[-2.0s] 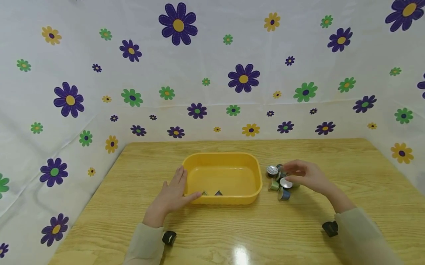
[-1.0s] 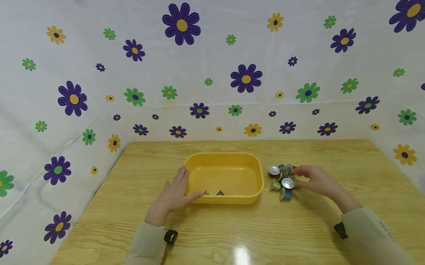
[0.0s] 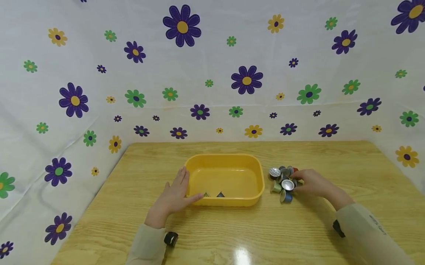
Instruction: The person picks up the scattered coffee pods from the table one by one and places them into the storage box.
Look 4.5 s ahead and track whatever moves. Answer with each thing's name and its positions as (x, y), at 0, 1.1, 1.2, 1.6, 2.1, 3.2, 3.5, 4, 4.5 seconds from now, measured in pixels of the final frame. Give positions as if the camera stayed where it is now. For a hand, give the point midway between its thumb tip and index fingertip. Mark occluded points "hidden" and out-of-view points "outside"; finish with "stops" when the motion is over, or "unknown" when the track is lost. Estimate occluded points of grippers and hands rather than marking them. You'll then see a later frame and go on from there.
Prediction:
olive-green coffee pod: (299, 184) (297, 182) (297, 182) (300, 178) (298, 172) (277, 169) (272, 168) (264, 169) (256, 169)
right hand: (280, 181) (280, 181) (280, 181) (284, 174) (283, 168) (263, 166) (258, 165) (251, 166) (243, 167)

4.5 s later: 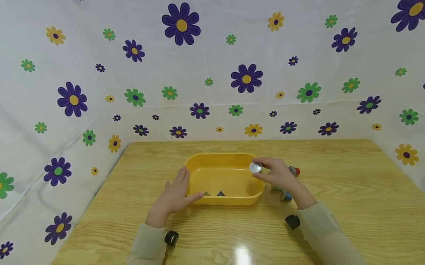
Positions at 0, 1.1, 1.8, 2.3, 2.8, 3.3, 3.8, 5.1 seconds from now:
olive-green coffee pod: (256, 168) (232, 172) (220, 172) (212, 174) (207, 175) (204, 175) (202, 176) (194, 181)
right hand: (243, 166) (221, 169) (210, 169) (202, 172) (198, 172) stops

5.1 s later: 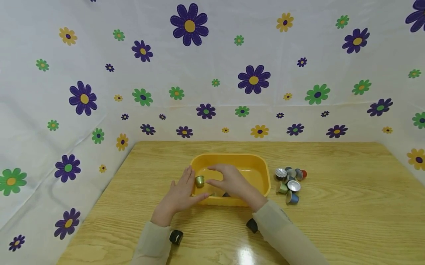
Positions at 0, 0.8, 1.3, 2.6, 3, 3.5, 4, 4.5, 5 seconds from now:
right hand: (201, 172) (219, 170) (232, 169) (255, 170) (261, 170) (269, 171) (277, 170) (280, 169) (283, 167)

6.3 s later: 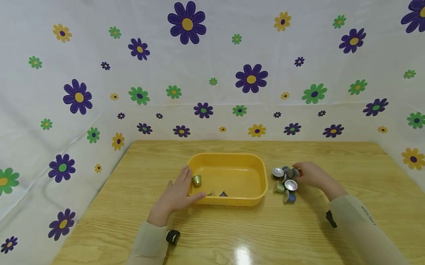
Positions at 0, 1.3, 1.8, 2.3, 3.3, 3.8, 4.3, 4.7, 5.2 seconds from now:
red coffee pod: (299, 172) (299, 179) (299, 180) (300, 180) (306, 175) (297, 176) (284, 175) (271, 175) (255, 177)
right hand: (282, 171) (286, 177) (287, 177) (289, 178) (288, 173) (280, 173) (268, 173) (256, 172) (242, 175)

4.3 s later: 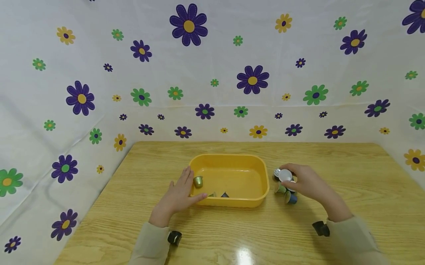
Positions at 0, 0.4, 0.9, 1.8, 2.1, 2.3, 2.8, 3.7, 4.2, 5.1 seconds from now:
red coffee pod: (286, 176) (272, 175) (257, 178) (248, 182) (248, 185) (247, 186) (248, 188) (243, 196) stops
right hand: (269, 174) (257, 173) (243, 176) (236, 180) (235, 183) (235, 184) (235, 185) (235, 184) (238, 182) (266, 180)

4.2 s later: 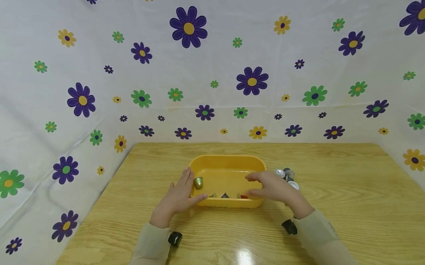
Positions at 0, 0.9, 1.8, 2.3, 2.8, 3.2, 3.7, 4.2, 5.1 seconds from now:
right hand: (238, 183) (266, 180) (275, 183) (275, 188) (275, 192) (275, 196) (276, 201) (277, 200) (276, 194)

